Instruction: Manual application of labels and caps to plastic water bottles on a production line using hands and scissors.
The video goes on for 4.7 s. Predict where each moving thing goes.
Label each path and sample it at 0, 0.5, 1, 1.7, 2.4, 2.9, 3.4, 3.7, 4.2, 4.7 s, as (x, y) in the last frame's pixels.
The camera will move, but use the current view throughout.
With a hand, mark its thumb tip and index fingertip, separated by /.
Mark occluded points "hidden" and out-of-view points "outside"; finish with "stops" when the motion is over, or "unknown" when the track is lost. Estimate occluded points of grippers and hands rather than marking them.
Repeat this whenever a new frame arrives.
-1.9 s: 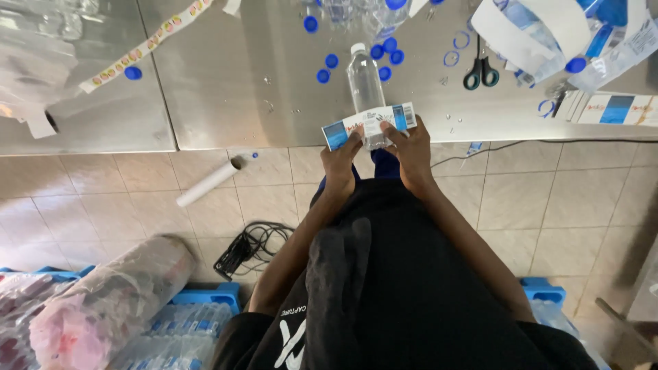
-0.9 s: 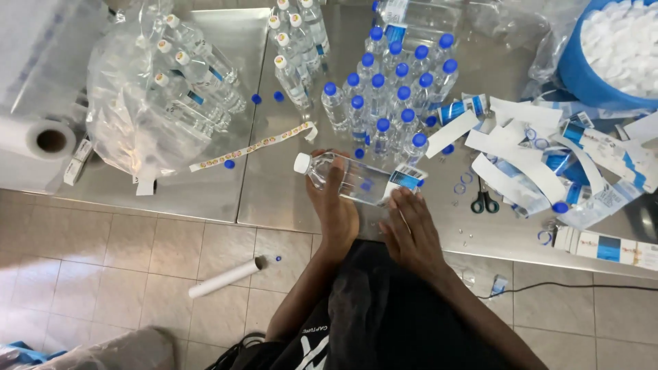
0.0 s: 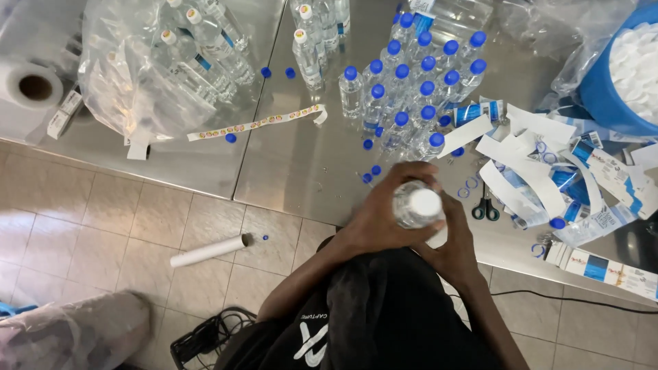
clear bottle with white cap: (416, 209) (453, 194) (403, 240) (375, 212) (338, 188) (338, 188) (338, 188) (338, 188) (338, 188) hidden
blue and white bottle label: (416, 173) (409, 165) (399, 198) (364, 210) (323, 186) (323, 186) (323, 186) hidden hidden hidden
long strip of round stickers: (257, 123) (257, 123) (257, 123) (257, 123) (257, 126) (180, 113) (75, 114) (71, 122) (88, 140) (82, 139)
small round yellow and pink sticker: hidden hidden hidden hidden hidden (209, 137) (176, 118) (196, 135) (226, 155) (237, 169)
left hand: (443, 227)/(433, 163) (401, 199)/(405, 181) (392, 212)/(400, 201) (305, 190)/(300, 182) (210, 141)/(207, 147) (200, 142)/(201, 146) (157, 110)/(166, 109) (182, 127)/(187, 120) (211, 153)/(215, 136) (236, 176)/(225, 155)
right hand: (406, 239)/(439, 191) (431, 217)/(472, 198) (398, 272)/(401, 241) (382, 226)/(385, 196) (344, 208)/(376, 179) (313, 336)/(302, 295) (312, 270)/(301, 263) (231, 167)/(228, 158) (228, 162)/(232, 151) (242, 174)/(237, 165)

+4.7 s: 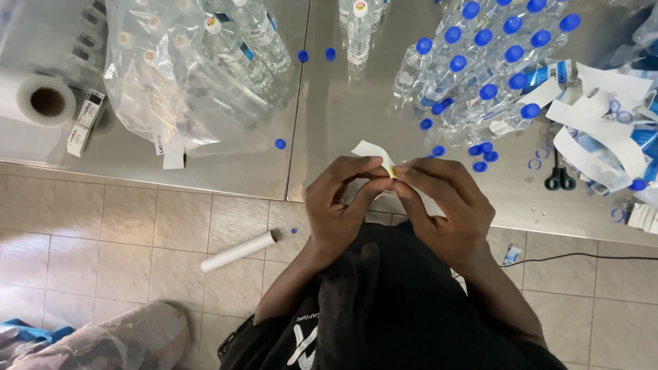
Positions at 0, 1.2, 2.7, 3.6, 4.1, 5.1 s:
long strip of round stickers: (386, 170) (390, 176) (383, 154) (389, 166) (385, 156) (391, 154)
small round yellow and pink sticker: (392, 172) (397, 167) (390, 156) (395, 163) (391, 154) (400, 156)
left hand: (387, 180)/(376, 157) (391, 173)/(383, 159) (388, 162)/(381, 151) (387, 163)/(381, 158) (387, 157)/(379, 145) (392, 158)/(382, 150)
right hand: (397, 178)/(399, 167) (401, 167)/(397, 161) (395, 160)/(395, 158) (402, 160)/(405, 161) (393, 155)/(398, 149) (406, 155)/(408, 155)

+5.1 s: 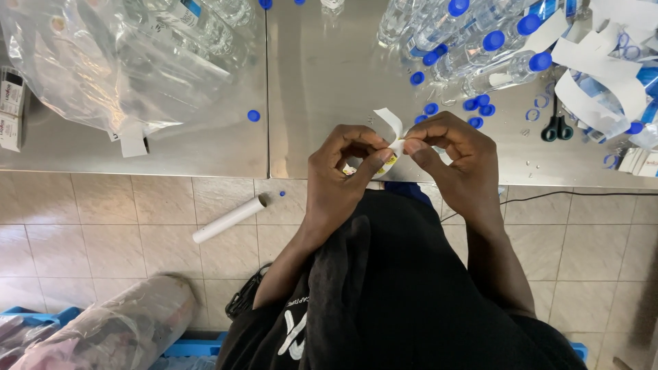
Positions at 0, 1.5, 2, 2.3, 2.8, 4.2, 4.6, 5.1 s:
long strip of round stickers: (392, 152) (372, 143) (354, 146) (350, 143) (352, 141) (354, 141) (332, 140) (258, 103)
small round yellow and pink sticker: (400, 145) (451, 124) (453, 127) (451, 126) (450, 128) (450, 129) (450, 129) (451, 134)
left hand: (391, 151)/(378, 141) (368, 133)/(373, 116) (354, 132)/(358, 119) (350, 131)/(355, 118) (349, 129)/(353, 116) (353, 133)/(357, 120) (329, 115)/(333, 108) (200, 136)/(201, 138)
right hand: (406, 141)/(409, 141) (458, 120)/(454, 120) (463, 134)/(456, 129) (459, 135)/(453, 129) (452, 138)/(450, 133) (450, 130)/(449, 124) (448, 132)/(448, 119) (452, 141)/(451, 122)

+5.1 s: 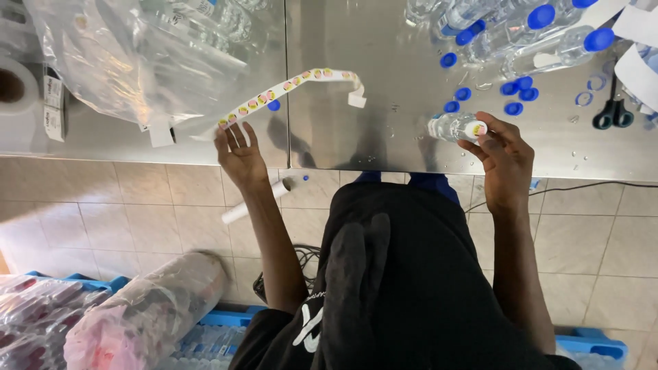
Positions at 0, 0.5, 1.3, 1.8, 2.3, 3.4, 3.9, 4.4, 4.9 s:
clear bottle with white cap: (456, 127) (461, 126) outside outside outside stops
blue and white bottle label: (442, 127) (445, 124) (389, 8) outside outside stops
long strip of round stickers: (276, 92) (281, 67) stops
small round yellow and pink sticker: (479, 129) (481, 128) outside outside stops
clear unlabelled water bottle: (419, 10) (419, 10) (419, 10) (419, 10) (427, 6) outside outside outside outside
left hand: (219, 129)/(221, 130) (242, 135)/(239, 144) (303, 157)/(289, 142) (287, 165)/(279, 155) (386, 96)/(370, 61) outside outside outside outside
right hand: (482, 136)/(482, 113) (444, 142)/(484, 102) outside outside (410, 3)/outside outside outside outside (656, 301)/outside

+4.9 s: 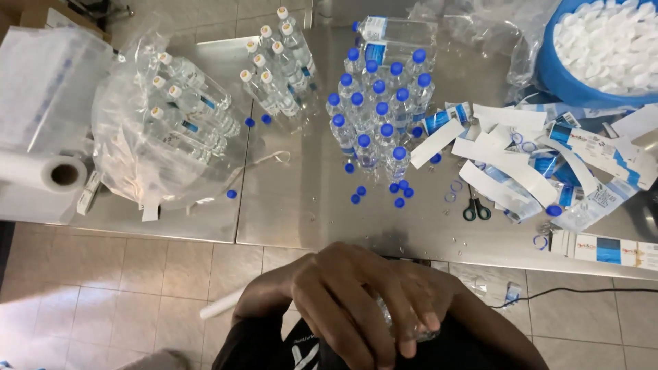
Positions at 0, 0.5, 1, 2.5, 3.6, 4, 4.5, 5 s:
clear unlabelled water bottle: (401, 317) (399, 204) (443, 203) (420, 226) (420, 222) (418, 224) (420, 219) (424, 224)
blue bottle cap: hidden hidden (407, 166) (427, 170) stops
dark-handled scissors: (474, 205) (474, 205) (474, 205) (477, 211) (455, 253) (454, 249) (455, 218) (455, 241)
left hand: (327, 333)/(373, 365) (385, 171)/(393, 193) (424, 137)/(430, 141) (324, 247)/(313, 235) (420, 222)/(427, 208) (417, 219)/(424, 207) (416, 216)/(427, 200) (434, 232)/(428, 203)
right hand: (412, 325)/(402, 312) (397, 220)/(421, 191) (436, 217)/(472, 193) (478, 218)/(484, 209) (462, 277)/(456, 244) (465, 274)/(452, 239) (471, 221)/(452, 218) (472, 250)/(451, 238)

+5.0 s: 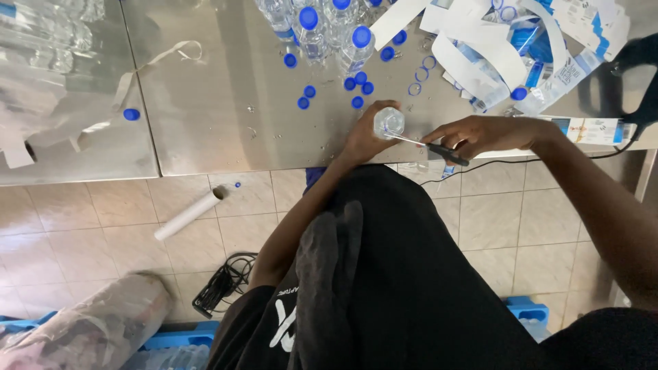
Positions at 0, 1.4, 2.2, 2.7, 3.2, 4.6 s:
dark-handled scissors: (429, 147) (384, 151) (441, 96) (440, 89) stops
white label backing strip: (465, 70) (465, 70) (440, 76) (437, 70) stops
left hand: (406, 140)/(397, 104) (405, 138)/(406, 109) (409, 144)/(403, 109) (407, 143)/(400, 107) (390, 152)/(373, 89) (327, 181)/(315, 169)
right hand: (450, 158)/(424, 144) (388, 178)/(381, 149) (455, 100)/(458, 87) (403, 140)/(404, 114) (477, 81)/(506, 52) unknown

